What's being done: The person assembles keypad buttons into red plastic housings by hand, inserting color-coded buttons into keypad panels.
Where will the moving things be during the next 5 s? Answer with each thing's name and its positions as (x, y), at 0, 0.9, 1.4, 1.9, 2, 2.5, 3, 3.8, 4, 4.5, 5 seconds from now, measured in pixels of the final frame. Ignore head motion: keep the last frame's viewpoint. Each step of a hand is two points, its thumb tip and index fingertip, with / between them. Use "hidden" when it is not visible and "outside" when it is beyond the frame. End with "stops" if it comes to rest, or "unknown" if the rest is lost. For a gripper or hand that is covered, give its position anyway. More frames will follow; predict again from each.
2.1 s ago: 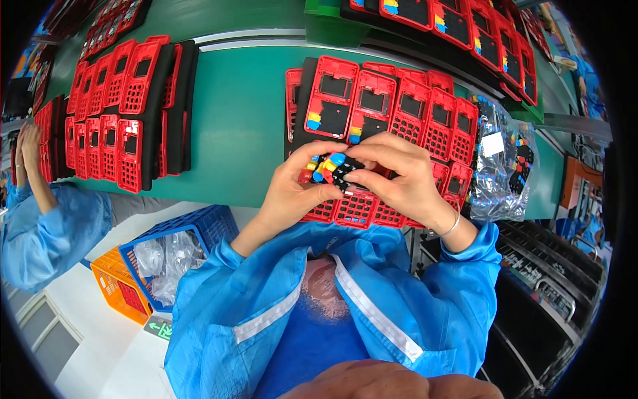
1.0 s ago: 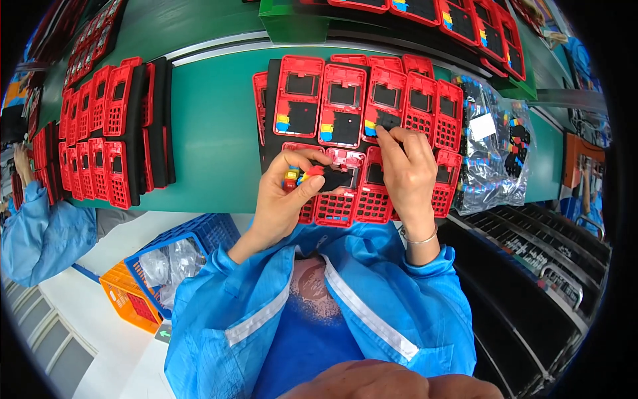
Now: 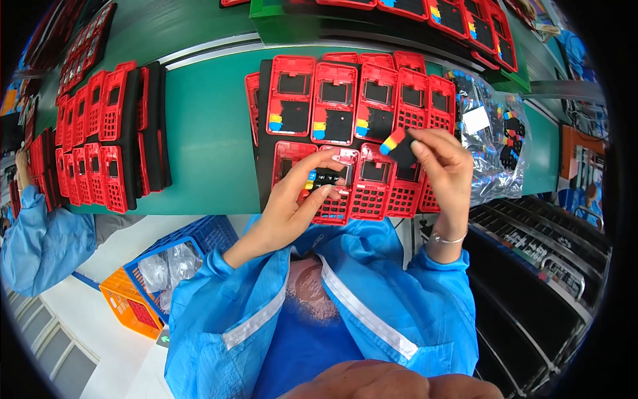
black keypad with colored buttons: (400, 148) (407, 126) (409, 127) stops
black keypad with colored buttons: (325, 179) (354, 130) (371, 102) (408, 136) (427, 131) (440, 128) stops
black keypad with colored buttons: hidden hidden hidden (398, 145) (397, 138) (389, 140) (388, 141) (347, 160) (297, 201) (283, 211) (291, 209)
left hand: (328, 189)/(333, 150) (345, 136)/(378, 114) (379, 109)/(389, 85) (387, 120)/(397, 108) (381, 118)/(390, 102) (371, 120)/(375, 101) (368, 121)/(374, 104) (313, 205)/(270, 118) (285, 227)/(242, 167) (289, 220)/(280, 177) (293, 219)/(299, 197)
right hand: (411, 147)/(409, 133) (421, 148)/(413, 123) (409, 146)/(407, 120) (412, 146)/(420, 128) (436, 140)/(445, 127) (444, 150)/(440, 132) (446, 140)/(441, 123) (357, 157)/(359, 141) (315, 197)/(312, 182) (303, 206)/(296, 191) (454, 146)/(456, 132)

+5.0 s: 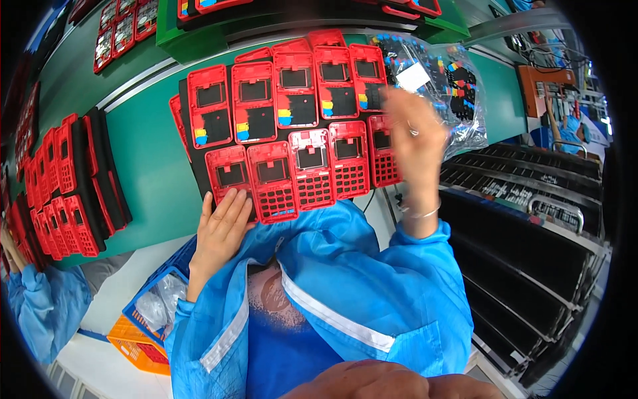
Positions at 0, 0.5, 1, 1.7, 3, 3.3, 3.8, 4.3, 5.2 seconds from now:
black keypad with colored buttons: hidden (454, 76) (464, 83) (286, 185) hidden hidden (270, 191) stops
black keypad with colored buttons: hidden hidden hidden hidden (429, 100) (331, 195) hidden hidden hidden
left hand: (251, 226)/(248, 203) (252, 215)/(248, 190) (288, 226)/(271, 195) (286, 212)/(279, 188) (291, 208)/(291, 181) (294, 214)/(292, 184) (321, 208)/(329, 181) (316, 206)/(328, 179) (318, 204)/(326, 178)
right hand: (392, 111)/(390, 96) (448, 80)/(448, 62) (466, 87)/(470, 73) (294, 196)/(286, 180) (444, 106)/(447, 91) (334, 195)/(316, 186) (429, 96)/(428, 87) (441, 77)/(443, 60) (436, 71)/(440, 65)

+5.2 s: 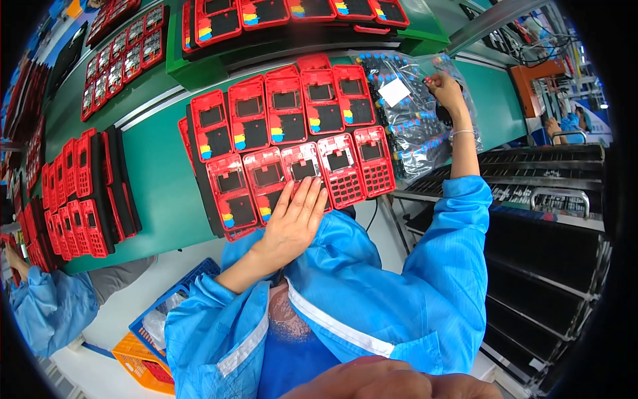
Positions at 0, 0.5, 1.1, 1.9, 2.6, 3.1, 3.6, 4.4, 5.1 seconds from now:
black keypad with colored buttons: (434, 84) (407, 140) (351, 185) hidden hidden hidden hidden hidden (345, 185)
black keypad with colored buttons: hidden hidden hidden (447, 106) (383, 185) (378, 178) stops
left hand: (316, 217)/(322, 191) (317, 215)/(323, 188) (316, 219)/(325, 190) (345, 206)/(354, 181) (344, 208)/(356, 182) (353, 210)/(369, 182) (361, 201)/(375, 174) (353, 203)/(367, 175) (341, 190)/(342, 153)
right hand: (429, 86)/(433, 80) (406, 140)/(406, 126) (345, 215)/(341, 195) (447, 108)/(446, 95) (383, 185)/(376, 172) (398, 181)/(397, 167) (384, 193)/(385, 171) (374, 199)/(377, 173) (365, 202)/(365, 177)

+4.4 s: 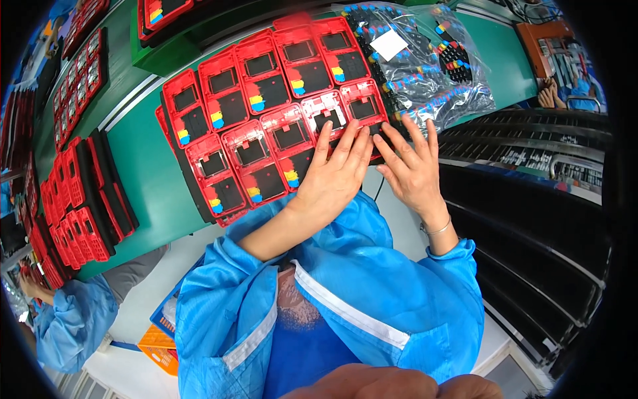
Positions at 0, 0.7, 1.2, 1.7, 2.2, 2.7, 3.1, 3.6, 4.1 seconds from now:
left hand: (353, 171)/(366, 139) (337, 159)/(334, 117) (339, 113)/(324, 69) (340, 116)/(322, 67) (336, 114)/(320, 67) (334, 112)/(323, 67) (325, 108)/(311, 64) (250, 135)/(238, 101) (258, 135)/(244, 100)
right hand: (378, 165)/(377, 137) (367, 169)/(364, 142) (343, 93)/(348, 61) (342, 94)/(347, 64) (345, 107)/(351, 73) (343, 97)/(347, 69) (333, 100)/(339, 66) (324, 91)/(324, 67) (273, 121)/(262, 88)

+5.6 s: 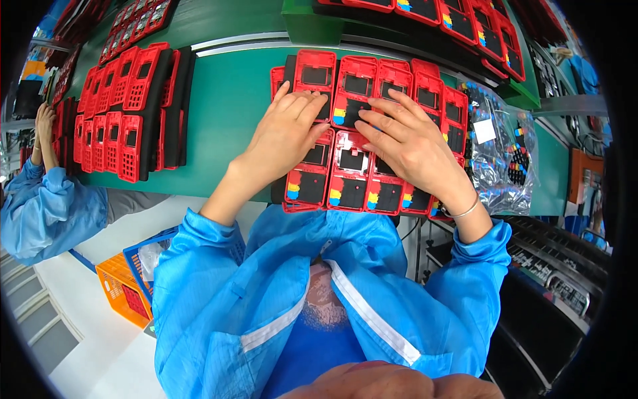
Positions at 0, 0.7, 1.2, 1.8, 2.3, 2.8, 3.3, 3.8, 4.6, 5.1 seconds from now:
black keypad with colored buttons: (390, 120) (390, 120) (390, 120) (390, 120) (390, 120) (390, 120) (391, 120) (411, 131) (464, 20) (474, 9)
black keypad with colored buttons: (427, 127) (427, 127) (427, 127) (427, 127) (427, 127) (427, 127) (428, 127) (449, 142) (497, 39) (499, 30)
black keypad with colored buttons: (454, 139) (454, 139) (454, 139) (454, 139) (454, 139) (454, 139) (454, 140) (479, 157) (525, 58) (522, 52)
black keypad with colored buttons: (306, 188) (306, 188) (306, 188) (306, 188) (306, 188) (306, 188) (304, 182) (293, 206) outside outside
black keypad with colored buttons: (347, 194) (347, 194) (347, 194) (347, 194) (347, 194) (347, 194) (340, 189) (343, 215) (422, 2) outside
black keypad with colored buttons: (385, 198) (385, 198) (385, 198) (385, 198) (385, 198) (385, 198) (378, 194) (388, 222) hidden hidden
black keypad with colored buttons: (417, 199) (417, 199) (417, 199) (417, 199) (417, 199) (415, 199) (414, 199) (429, 229) hidden hidden
black keypad with colored buttons: (443, 206) (443, 206) (443, 206) (443, 206) (443, 206) (442, 207) (442, 209) (458, 240) hidden hidden
black foam tray of red housings: (381, 138) (381, 138) (381, 138) (381, 138) (381, 138) (381, 138) (384, 133) (398, 148) outside (456, 3)
left hand: (321, 127)/(325, 98) (325, 125)/(327, 97) (321, 149)/(310, 103) (327, 143)/(313, 101) (328, 141)/(314, 101) (298, 160)/(273, 112) (294, 159)/(275, 114) (281, 183)/(258, 115) outside outside
right hand: (372, 148)/(362, 125) (389, 170)/(376, 149) (382, 206)/(386, 170) (346, 218)/(350, 181) (327, 213)/(328, 187) (398, 197)/(412, 173) (459, 179)/(467, 163) (473, 199)/(488, 172) (529, 28)/(520, 20) (530, 132)/(526, 126)

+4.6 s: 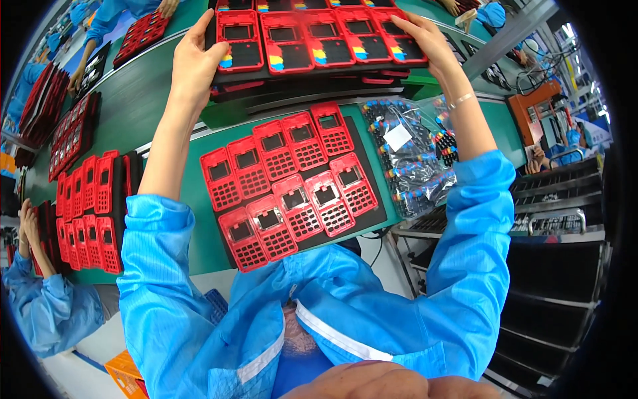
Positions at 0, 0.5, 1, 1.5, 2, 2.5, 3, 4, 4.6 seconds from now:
black foam tray of red housings: (321, 18) (320, 41) stops
bunch of black keypads: (448, 148) (448, 148) (448, 147) (443, 123) (444, 119) (436, 124) (280, 214) (201, 233) (202, 230)
left hand: (228, 44)/(213, 15) (190, 66)/(179, 46) (201, 153)/(194, 128) (207, 159)/(200, 137) (206, 161)/(200, 139) (210, 167)/(203, 143) (262, 209)/(277, 176) (185, 231)/(194, 224) (185, 228)/(196, 217)
right hand: (396, 19)/(390, 16) (440, 112)/(436, 108) (453, 152)/(459, 142) (442, 131)/(451, 124) (446, 119)/(457, 116) (434, 129)/(439, 111) (288, 229)/(267, 196) (226, 193)/(222, 186) (238, 208)/(227, 196)

